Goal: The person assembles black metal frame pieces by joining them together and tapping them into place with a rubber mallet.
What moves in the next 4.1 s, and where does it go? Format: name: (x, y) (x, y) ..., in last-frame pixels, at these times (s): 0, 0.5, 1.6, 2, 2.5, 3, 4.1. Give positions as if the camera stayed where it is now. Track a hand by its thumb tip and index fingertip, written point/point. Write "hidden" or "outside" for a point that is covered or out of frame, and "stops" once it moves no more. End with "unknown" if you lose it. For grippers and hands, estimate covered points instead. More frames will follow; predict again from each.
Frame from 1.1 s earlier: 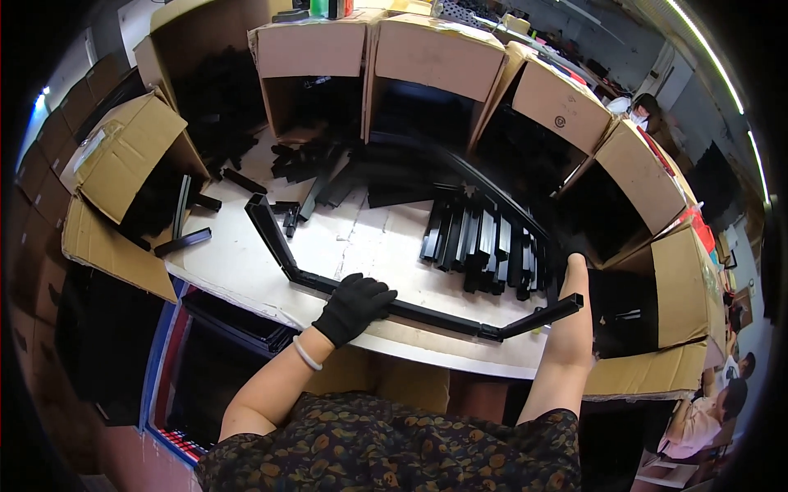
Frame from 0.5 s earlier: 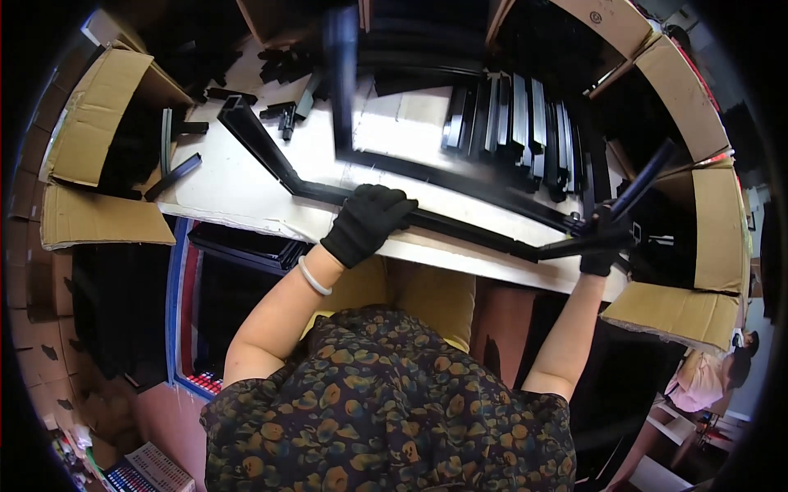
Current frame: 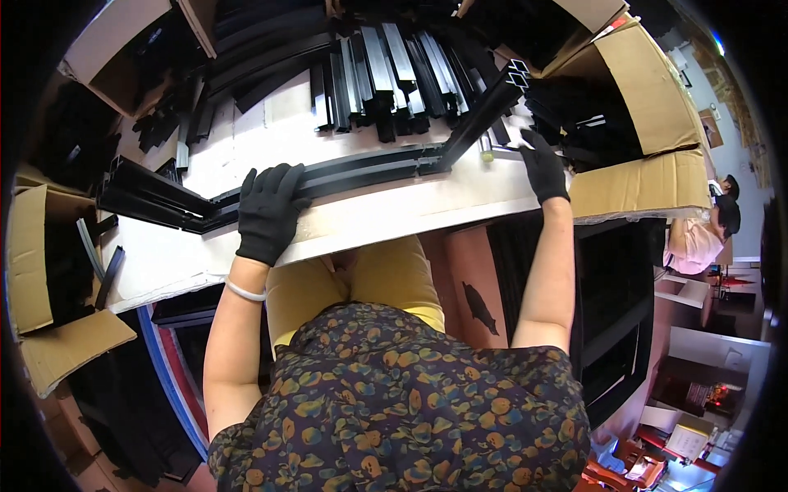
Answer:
black U-shaped metal frame: (335, 184) (340, 172) (327, 181) (335, 177) (313, 184) (72, 207) (122, 104)
black U-shaped metal frame: (332, 167) (338, 155) (323, 166) (330, 161) (309, 168) (83, 187) (133, 89)
rubber mallet with yellow tip: (507, 153) (553, 120) (273, 90) (140, 130) (446, 15) (311, 103) hidden
left hand: (302, 201)/(299, 163) (303, 187)/(299, 154) (316, 188)/(306, 161) (319, 188)/(309, 157) (225, 187)/(213, 182) unknown
right hand: (521, 148)/(520, 131) (553, 155)/(560, 144) (174, 65)/(120, 61) (208, 127)/(173, 107) (497, 54)/(493, 50) (346, 151)/(348, 139) unknown

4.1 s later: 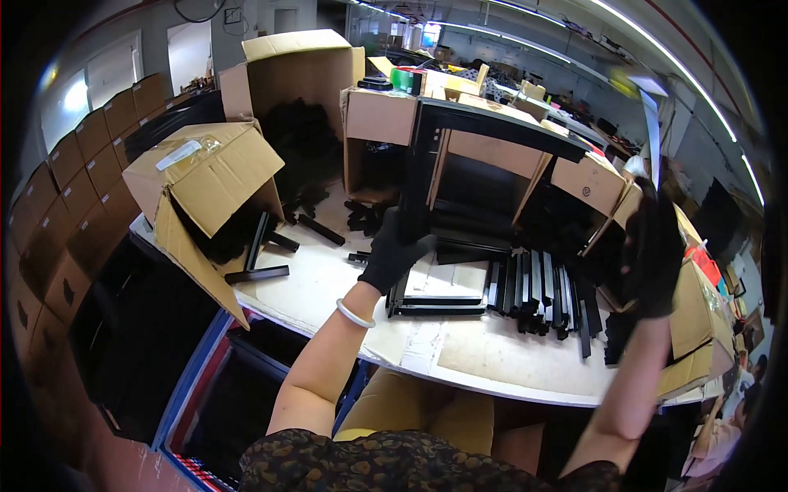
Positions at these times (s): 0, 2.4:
black U-shaped metal frame: (410, 197) (275, 356)
black U-shaped metal frame: (424, 197) (284, 343)
rubber mallet with yellow tip: (653, 135) (500, 337)
left hand: (432, 242)/(414, 214) (283, 346)/(274, 356)
right hand: (645, 202)/(635, 187) (508, 359)/(505, 356)

